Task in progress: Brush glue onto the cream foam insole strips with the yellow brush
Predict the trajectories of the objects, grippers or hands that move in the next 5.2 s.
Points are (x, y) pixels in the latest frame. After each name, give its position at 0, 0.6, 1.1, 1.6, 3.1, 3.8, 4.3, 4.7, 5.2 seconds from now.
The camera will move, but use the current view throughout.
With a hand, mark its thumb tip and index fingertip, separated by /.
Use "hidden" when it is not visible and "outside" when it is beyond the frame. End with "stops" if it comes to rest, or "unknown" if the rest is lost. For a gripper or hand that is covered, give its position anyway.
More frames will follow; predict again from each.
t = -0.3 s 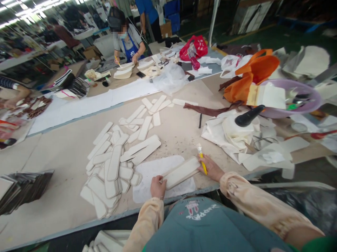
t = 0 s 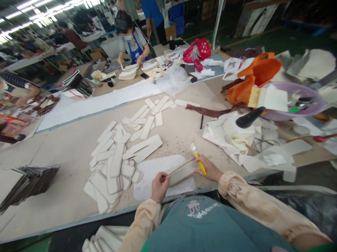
yellow glue brush: (200, 162) (196, 157) (200, 158) (195, 155) (196, 146) (192, 140) (185, 135) (191, 140) (216, 156)
cream foam insole strip: (182, 172) (163, 166) (165, 171) (167, 169) (167, 166) (165, 161) (168, 164) (143, 146) (140, 128)
left hand: (169, 177)/(167, 177) (136, 160)/(137, 157) (135, 175)/(134, 174) (137, 176)/(137, 176) (145, 177)/(148, 172) (147, 170)/(148, 167) (151, 174)/(156, 173) (137, 142)/(140, 143) (142, 141)/(140, 136)
right hand: (196, 170)/(196, 164) (188, 168)/(195, 157) (190, 162)/(196, 159) (188, 156)/(193, 155) (185, 150)/(192, 147) (182, 144)/(188, 141) (177, 138)/(182, 138) (183, 141)/(187, 140) (211, 155)/(210, 153)

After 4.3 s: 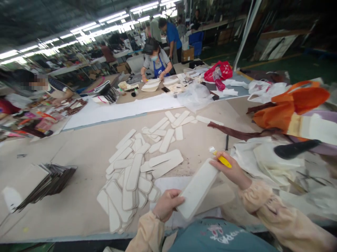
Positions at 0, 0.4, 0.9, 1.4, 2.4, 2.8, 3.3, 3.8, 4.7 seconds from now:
yellow glue brush: (222, 159) (224, 163) (257, 188) (239, 193) (315, 183) (308, 185) (308, 189) (268, 195) (208, 203)
cream foam insole strip: (197, 188) (168, 162) (160, 140) stops
tan backing piece: (213, 198) (213, 198) (213, 198) (206, 197) (205, 197) (207, 197) (204, 197) (208, 198) (207, 195)
left hand: (184, 199)/(186, 198) (166, 158)/(167, 158) (166, 155)/(162, 149) (187, 215)/(179, 196) (190, 209)/(187, 195) (190, 210)/(188, 195) (190, 212)/(187, 195) (191, 214)/(185, 192) (192, 214)/(184, 191)
right hand: (212, 161)/(217, 160) (215, 163)/(219, 162) (250, 186)/(248, 183) (233, 196)/(231, 193) (298, 177)/(295, 178) (297, 182)/(292, 180) (305, 190)/(299, 186) unknown

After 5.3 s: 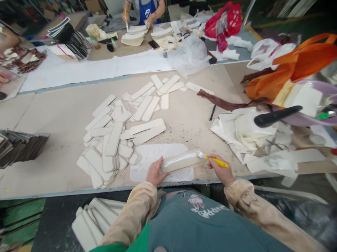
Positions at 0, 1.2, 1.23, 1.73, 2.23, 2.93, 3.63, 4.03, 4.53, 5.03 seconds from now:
yellow glue brush: (215, 160) (215, 161) (215, 161) (229, 166) (228, 165) (215, 157) (206, 154) (203, 153) (203, 152) (183, 168)
cream foam insole strip: (145, 127) (145, 127) (145, 127) (145, 127) (144, 127) (184, 176) (182, 163) stops
left hand: (168, 173)/(163, 156) (168, 172)/(164, 157) (168, 172)/(164, 157) (162, 169)/(159, 157) (149, 141)/(147, 134) (177, 175)/(176, 179) (165, 166)/(162, 169) (164, 165)/(162, 168) (164, 165)/(162, 168) (164, 164)/(161, 163)
right hand: (210, 159)/(208, 158) (210, 161)/(208, 160) (211, 161)/(209, 159) (221, 165)/(220, 159) (219, 164)/(218, 158) (208, 162)/(212, 158) (199, 156)/(202, 154) (197, 155)/(199, 153) (198, 153)/(199, 151) (182, 173)/(181, 169)

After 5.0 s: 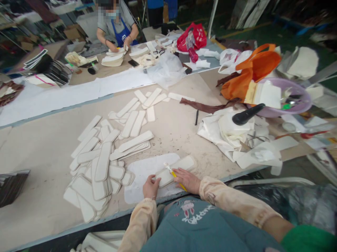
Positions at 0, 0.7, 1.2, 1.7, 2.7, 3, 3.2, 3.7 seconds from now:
yellow glue brush: (177, 179) (198, 160) (197, 158) (192, 154) (189, 116) (191, 116) (192, 118) (191, 122)
cream foam insole strip: (174, 172) (176, 170) (175, 171) (174, 168) (177, 168) (178, 166) (179, 169) (178, 173)
tan backing piece: (174, 173) (176, 171) (175, 172) (174, 168) (177, 169) (178, 167) (179, 170) (178, 175)
left hand: (158, 178)/(156, 177) (159, 178)/(155, 177) (159, 179)/(156, 176) (168, 182)/(163, 164) (177, 204)/(180, 177) (179, 202)/(181, 179) (178, 203)/(182, 181) (178, 208)/(182, 185)
right hand: (177, 185)/(175, 181) (193, 163)/(193, 160) (192, 161)/(193, 157) (184, 165)/(189, 158) (176, 129)/(183, 117) (178, 130)/(185, 118) (180, 130)/(186, 120) (179, 132)/(185, 123)

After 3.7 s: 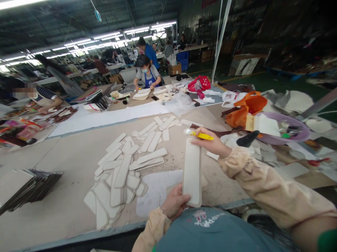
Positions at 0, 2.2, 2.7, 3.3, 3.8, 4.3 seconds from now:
yellow glue brush: (201, 135) (173, 145) (189, 155) (208, 166) (193, 189) (183, 192)
cream foam insole strip: (192, 172) (168, 177) (125, 183) (120, 174) stops
tan backing piece: (192, 172) (165, 179) (122, 183) hidden hidden hidden
left hand: (193, 198)/(195, 185) (162, 183)/(165, 181) (120, 176)/(123, 179) (136, 178)/(131, 173) (176, 206)/(169, 188) (176, 203)/(170, 188)
right hand: (193, 141)/(197, 136) (169, 152)/(172, 147) unknown

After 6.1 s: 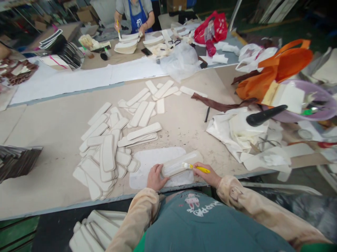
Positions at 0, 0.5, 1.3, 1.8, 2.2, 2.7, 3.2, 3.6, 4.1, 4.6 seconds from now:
yellow glue brush: (199, 168) (216, 162) (219, 162) (218, 165) (212, 162) (222, 155) (221, 166) (213, 161) (205, 154) (204, 153)
cream foam insole strip: (143, 131) (143, 131) (143, 131) (146, 131) (145, 129) (178, 156) (192, 182) (188, 176) (182, 164) (182, 164)
left hand: (168, 178)/(163, 165) (168, 177)/(163, 165) (160, 168)/(156, 160) (139, 136)/(137, 135) (135, 135)/(136, 136) (162, 159)/(164, 162) (178, 181)/(180, 184) (169, 181)/(166, 182) (160, 171)/(157, 168) (164, 174)/(161, 166)
right hand: (195, 169)/(194, 171) (211, 163)/(210, 164) (213, 163)/(213, 160) (210, 165)/(211, 162) (204, 163)/(205, 160) (216, 154)/(216, 153) (213, 167)/(217, 165) (205, 164)/(209, 162) (198, 156)/(202, 155) (197, 155)/(201, 155)

